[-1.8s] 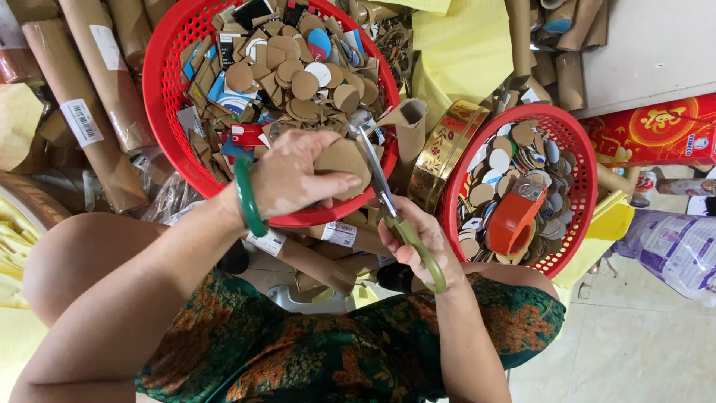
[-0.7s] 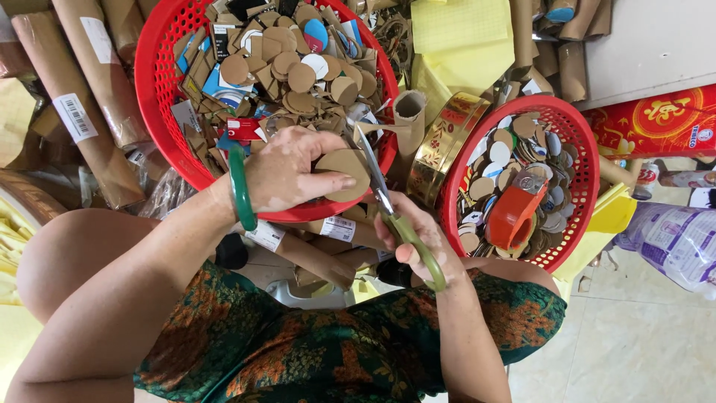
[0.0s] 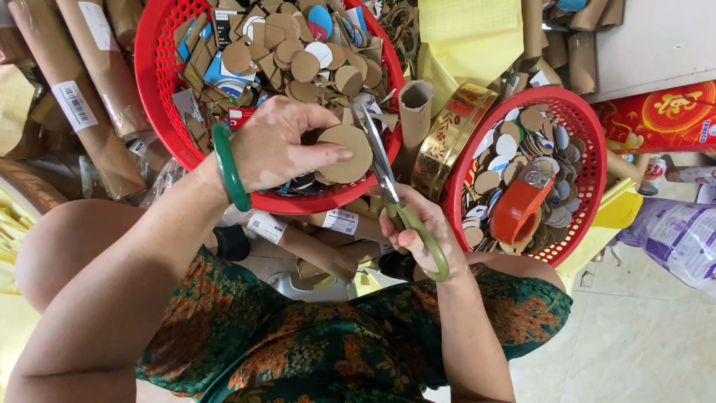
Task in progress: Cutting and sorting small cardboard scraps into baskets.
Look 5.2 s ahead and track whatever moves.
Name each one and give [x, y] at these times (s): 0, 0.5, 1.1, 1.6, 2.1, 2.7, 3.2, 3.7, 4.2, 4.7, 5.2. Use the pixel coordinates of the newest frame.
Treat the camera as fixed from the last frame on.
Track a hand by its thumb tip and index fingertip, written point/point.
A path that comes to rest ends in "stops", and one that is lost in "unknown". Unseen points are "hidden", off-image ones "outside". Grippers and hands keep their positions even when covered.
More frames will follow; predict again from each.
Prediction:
green-handled scissors: [394, 199] [397, 187] [387, 181] [384, 181] [387, 183] [406, 180] [394, 191] [397, 192] [403, 193] [401, 196] [396, 196]
round brown cardboard piece: [343, 153] [335, 143] [295, 77] stops
brown cardboard piece: hidden hidden hidden hidden hidden [354, 111] [361, 132] [355, 137] [355, 141] [353, 151] [352, 156]
left hand: [348, 155]/[342, 139] [343, 142]/[332, 132] [321, 159]/[346, 112] [304, 156]/[319, 115] [302, 159]/[319, 129] [339, 118]/[342, 104] [365, 149]/[355, 120] [362, 151]/[353, 128] [359, 158]/[352, 122] [354, 160]/[354, 129] [351, 160]/[353, 130]
right hand: [409, 243]/[380, 189] [406, 222]/[382, 179] [382, 204]/[370, 172] [378, 205]/[370, 173] [378, 205]/[372, 173] [410, 213]/[393, 162] [391, 235]/[383, 166] [390, 226]/[380, 177] [408, 236]/[384, 179] [412, 244]/[384, 181] [413, 241]/[379, 179]

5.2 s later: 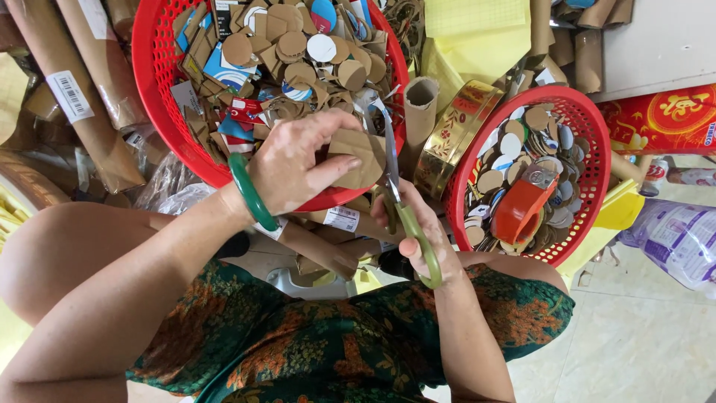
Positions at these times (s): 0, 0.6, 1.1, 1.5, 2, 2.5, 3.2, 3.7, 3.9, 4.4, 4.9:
green-handled scissors: [398, 199] [398, 198] [392, 198] [390, 199] [396, 196] [396, 199] [396, 200] [396, 199] [395, 199] [398, 184] [393, 178]
brown cardboard piece: [356, 158] [351, 151] [342, 153] [338, 139] [348, 142] [351, 151] [348, 157] [352, 163] [345, 156] [338, 128] [350, 51]
left hand: [355, 161]/[357, 131] [350, 148]/[346, 117] [348, 147]/[344, 128] [344, 125]/[337, 105] [359, 154]/[362, 143] [357, 161]/[363, 142] [352, 162]/[348, 137] [355, 165]/[351, 135] [347, 158]/[350, 137] [338, 126]/[337, 115] [311, 164]/[321, 146]
right hand: [416, 245]/[381, 181] [413, 246]/[381, 183] [406, 246]/[374, 182] [396, 242]/[373, 185] [407, 243]/[374, 187] [412, 246]/[376, 186] [410, 246]/[375, 188] [415, 248]/[376, 184] [411, 243]/[376, 188] [397, 216]/[383, 176] [381, 202]/[377, 170]

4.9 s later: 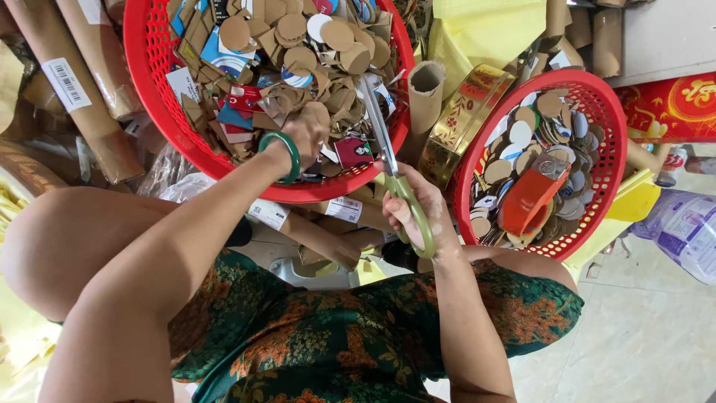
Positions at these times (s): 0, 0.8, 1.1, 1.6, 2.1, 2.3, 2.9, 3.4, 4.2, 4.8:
green-handled scissors: [396, 175] [411, 178] [396, 189] [398, 193] [400, 195] stops
brown cardboard piece with dark back: hidden [344, 99] [359, 116] [369, 133] [357, 130] [355, 126] [357, 149] [367, 151] [351, 141] [351, 139]
left hand: [313, 157]/[324, 139] [329, 82]/[331, 76] [347, 101]/[342, 92] [369, 136]/[363, 112] [362, 133]/[359, 112] [362, 134]/[361, 108] [364, 154]/[368, 136] [368, 155]/[372, 139] [362, 144]/[359, 132] [356, 144]/[357, 129]
right hand: [383, 199]/[380, 165] [414, 209]/[395, 160] [401, 241]/[386, 166] [395, 239]/[390, 162] [397, 238]/[388, 174] [397, 235]/[387, 178] [401, 252]/[383, 177] [410, 254]/[388, 174] [406, 251]/[384, 182] [410, 249]/[384, 181]

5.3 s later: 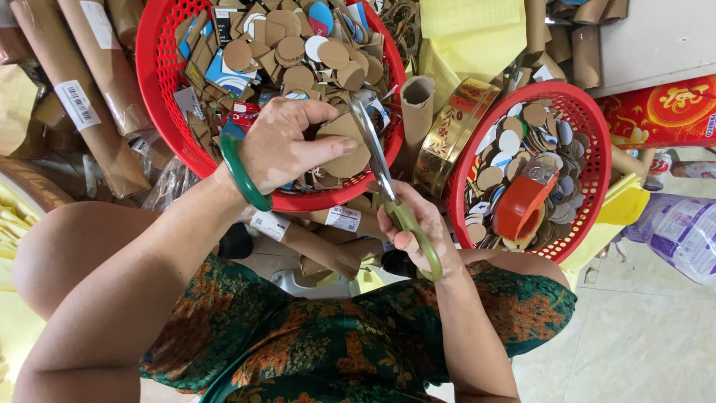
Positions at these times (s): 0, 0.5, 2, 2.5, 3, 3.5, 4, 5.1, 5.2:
green-handled scissors: [392, 200] [396, 198] [408, 176] [411, 181] [430, 191] [440, 196] [417, 172] [422, 182] [436, 193]
brown cardboard piece with dark back: [342, 147] [346, 150] [295, 104] [295, 104] hidden hidden hidden hidden hidden
brown cardboard piece with maroon back: hidden hidden [354, 160] [371, 145] [401, 120] [382, 33] [376, 60] [386, 113] [401, 134]
left hand: [351, 147]/[339, 123] [355, 149]/[350, 132] [339, 147]/[347, 129] [331, 177]/[348, 155] [378, 126]/[383, 105] [348, 47]/[340, 26] [343, 65]/[336, 41] [368, 115]/[369, 94] [380, 131]/[379, 108]
right hand: [432, 221]/[379, 186] [405, 240]/[378, 183] [409, 204]/[393, 165] [404, 206]/[397, 170] [426, 227]/[413, 177] [444, 258]/[415, 163] [413, 222]/[402, 136] [418, 235]/[404, 159] [438, 257]/[416, 163]

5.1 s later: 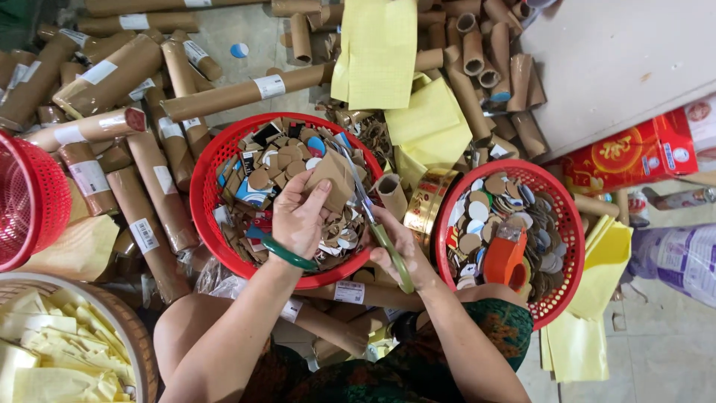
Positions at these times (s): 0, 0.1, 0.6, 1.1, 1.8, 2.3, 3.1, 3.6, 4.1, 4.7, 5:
brown cardboard piece with maroon back: [332, 180] [343, 191] [326, 199] [327, 204] [318, 199] [320, 200] [324, 205] [330, 196] [331, 202] [330, 202] [321, 201]
left hand: [324, 185]/[323, 172] [334, 194]/[331, 179] [323, 197]/[325, 182] [324, 201]/[322, 187] [317, 197]/[302, 184] [321, 195]/[322, 174] [329, 195]/[319, 184] [333, 198]/[336, 187] [335, 204]/[340, 191] [330, 205]/[330, 191] [324, 205]/[325, 189]
right hand: [374, 258]/[362, 210] [383, 265]/[366, 210] [391, 267]/[372, 219] [390, 264]/[367, 220] [385, 269]/[361, 227] [385, 262]/[355, 221] [374, 269]/[354, 221] [374, 262]/[356, 213] [399, 265]/[358, 218] [388, 264]/[361, 218] [385, 265]/[362, 223]

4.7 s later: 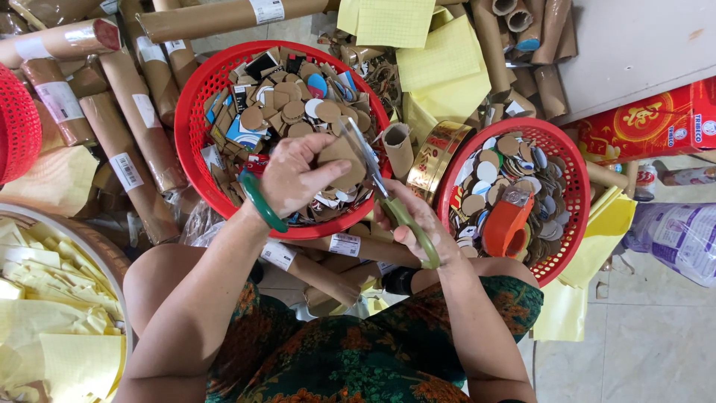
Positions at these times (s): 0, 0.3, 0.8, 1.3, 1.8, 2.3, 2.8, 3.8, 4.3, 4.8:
green-handled scissors: [387, 197] [387, 198] [384, 198] [383, 191] [383, 176] [377, 177] [379, 195] [409, 191] [405, 197] [399, 209]
brown cardboard piece with maroon back: [341, 162] [331, 160] [331, 165] [335, 160] [301, 117] [288, 121] [288, 121] [288, 121] hidden hidden
brown rectangular cardboard scrap: hidden hidden hidden hidden hidden hidden hidden hidden [344, 131] [337, 149]
left hand: [343, 165]/[344, 150] [337, 166]/[338, 147] [333, 167]/[330, 154] [337, 161]/[333, 151] [293, 119]/[287, 97] [294, 166]/[294, 163] [272, 189]/[275, 184] [318, 170]/[315, 161] [333, 142]/[321, 121] [338, 161]/[322, 135]
right hand: [403, 237]/[375, 183] [398, 237]/[374, 189] [396, 237]/[370, 190] [390, 220]/[370, 195] [378, 191]/[369, 172] [369, 193]/[365, 174] [374, 213]/[369, 193] [400, 209]/[398, 184] [394, 219]/[391, 186] [392, 236]/[380, 198]

